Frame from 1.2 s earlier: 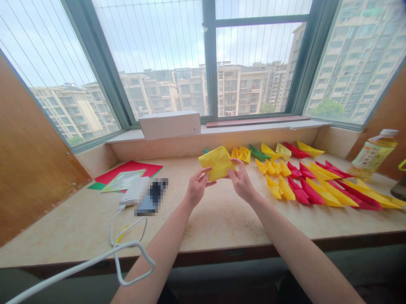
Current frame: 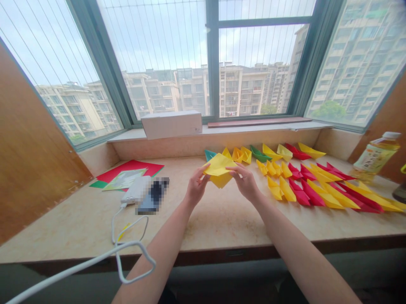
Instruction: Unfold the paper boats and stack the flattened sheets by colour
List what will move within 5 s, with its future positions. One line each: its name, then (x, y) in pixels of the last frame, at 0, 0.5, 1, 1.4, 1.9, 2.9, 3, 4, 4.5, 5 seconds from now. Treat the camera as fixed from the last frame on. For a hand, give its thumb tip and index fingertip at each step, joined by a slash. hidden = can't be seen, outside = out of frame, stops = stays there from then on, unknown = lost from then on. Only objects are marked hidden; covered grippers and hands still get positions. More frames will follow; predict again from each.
yellow origami paper boat: (219, 169) (220, 170) (223, 174) (221, 174) (222, 175) (214, 185) (214, 186) (215, 187) (213, 182) (213, 181)
left hand: (210, 174)/(210, 165) (211, 175)/(213, 171) (211, 176)/(214, 172) (208, 174)/(212, 176) (211, 175)/(208, 165) (212, 174)/(207, 170) (212, 174)/(207, 170) (210, 174)/(205, 171) (204, 169)/(201, 169) (204, 169)/(208, 168)
right hand: (231, 172)/(226, 169) (233, 171)/(229, 173) (236, 167)/(233, 173) (236, 167)/(234, 174) (235, 166)/(233, 162) (224, 177)/(224, 178) (224, 177)/(224, 179) (223, 174)/(220, 175) (220, 175)/(215, 183) (215, 186)/(211, 191)

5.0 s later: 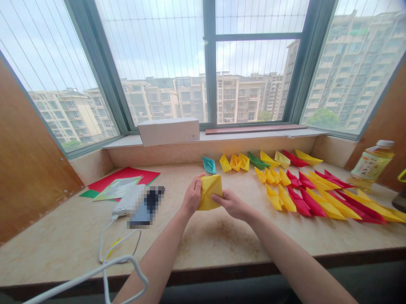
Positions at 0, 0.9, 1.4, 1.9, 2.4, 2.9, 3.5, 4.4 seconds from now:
yellow origami paper boat: (210, 191) (210, 183) (206, 175) (220, 178) (218, 180) (219, 187) (215, 189) (209, 192)
left hand: (201, 178)/(205, 176) (203, 178)/(211, 179) (205, 179)/(205, 174) (216, 188)/(219, 185) (220, 185)/(221, 186) (215, 184)/(218, 190) (206, 180)/(208, 187) (201, 178)/(202, 181)
right hand: (212, 196)/(208, 201) (222, 189)/(212, 178) (226, 191)/(219, 171) (227, 178)/(230, 175) (228, 181)/(228, 185) (223, 182)/(226, 179) (218, 188)/(220, 176) (220, 197)/(208, 190)

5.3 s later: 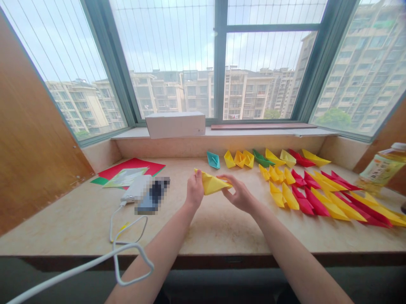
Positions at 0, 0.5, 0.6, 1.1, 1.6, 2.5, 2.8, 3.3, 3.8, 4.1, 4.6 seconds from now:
yellow origami paper boat: (213, 182) (216, 178) (216, 178) (218, 178) (219, 185) (214, 168) (214, 167) (220, 179) (220, 179) (222, 175) (216, 175)
left hand: (200, 170)/(204, 179) (217, 177)/(209, 172) (216, 177)/(208, 171) (220, 181)/(212, 176) (215, 177)/(216, 179) (218, 176)/(212, 168) (218, 177)/(209, 166) (223, 186)/(219, 170) (218, 180)/(216, 170) (217, 180)/(216, 167) (218, 178)/(212, 172)
right hand: (225, 190)/(218, 178) (229, 181)/(223, 172) (230, 180)/(226, 167) (231, 175)/(227, 182) (232, 177)/(232, 188) (223, 184)/(219, 172) (222, 186)/(220, 172) (224, 182)/(221, 175) (230, 183)/(223, 170) (235, 178)/(226, 168) (227, 186)/(219, 171)

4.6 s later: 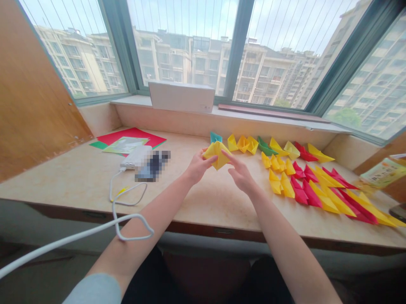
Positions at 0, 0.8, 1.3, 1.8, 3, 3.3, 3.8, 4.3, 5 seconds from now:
yellow origami paper boat: (218, 154) (222, 154) (225, 152) (224, 156) (234, 159) (240, 161) (237, 166) (232, 167) (227, 159)
left hand: (219, 157)/(214, 151) (228, 166)/(227, 161) (229, 166)/(229, 169) (226, 163)/(221, 150) (223, 157)/(214, 155) (227, 165)/(226, 157) (234, 176)/(235, 165) (233, 170)/(229, 170) (228, 161)/(228, 170)
right hand: (227, 166)/(222, 150) (231, 155)/(229, 155) (234, 154)/(231, 153) (232, 157)/(231, 154) (262, 149)/(255, 150) (272, 150)/(263, 152) (248, 157)/(245, 158) (243, 153)/(244, 164) (232, 157)/(233, 172)

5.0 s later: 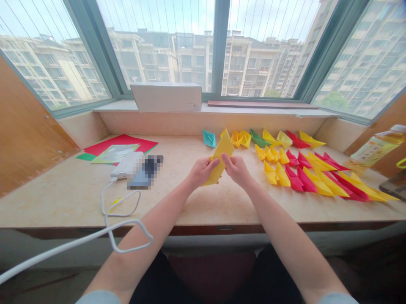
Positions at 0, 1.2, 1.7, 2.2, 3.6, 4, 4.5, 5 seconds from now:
yellow origami paper boat: (219, 157) (221, 147) (215, 145) (210, 153) (186, 135) (184, 133) (194, 138) (198, 135)
left hand: (221, 159)/(222, 167) (221, 165)/(215, 150) (216, 162)/(210, 151) (201, 156)/(203, 147) (187, 144)/(188, 145) (182, 136)/(183, 137) (190, 143)/(191, 144) (196, 142)/(197, 140)
right hand: (224, 154)/(227, 169) (220, 156)/(222, 168) (216, 160)/(222, 144) (219, 163)/(217, 161) (212, 171)/(204, 165) stops

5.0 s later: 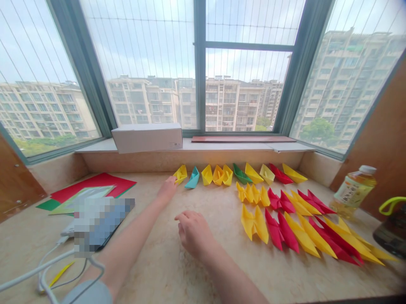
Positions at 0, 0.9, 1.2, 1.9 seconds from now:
left hand: (177, 183)/(178, 180) (190, 184)/(191, 183) (194, 184)/(193, 180) (174, 179)/(172, 175)

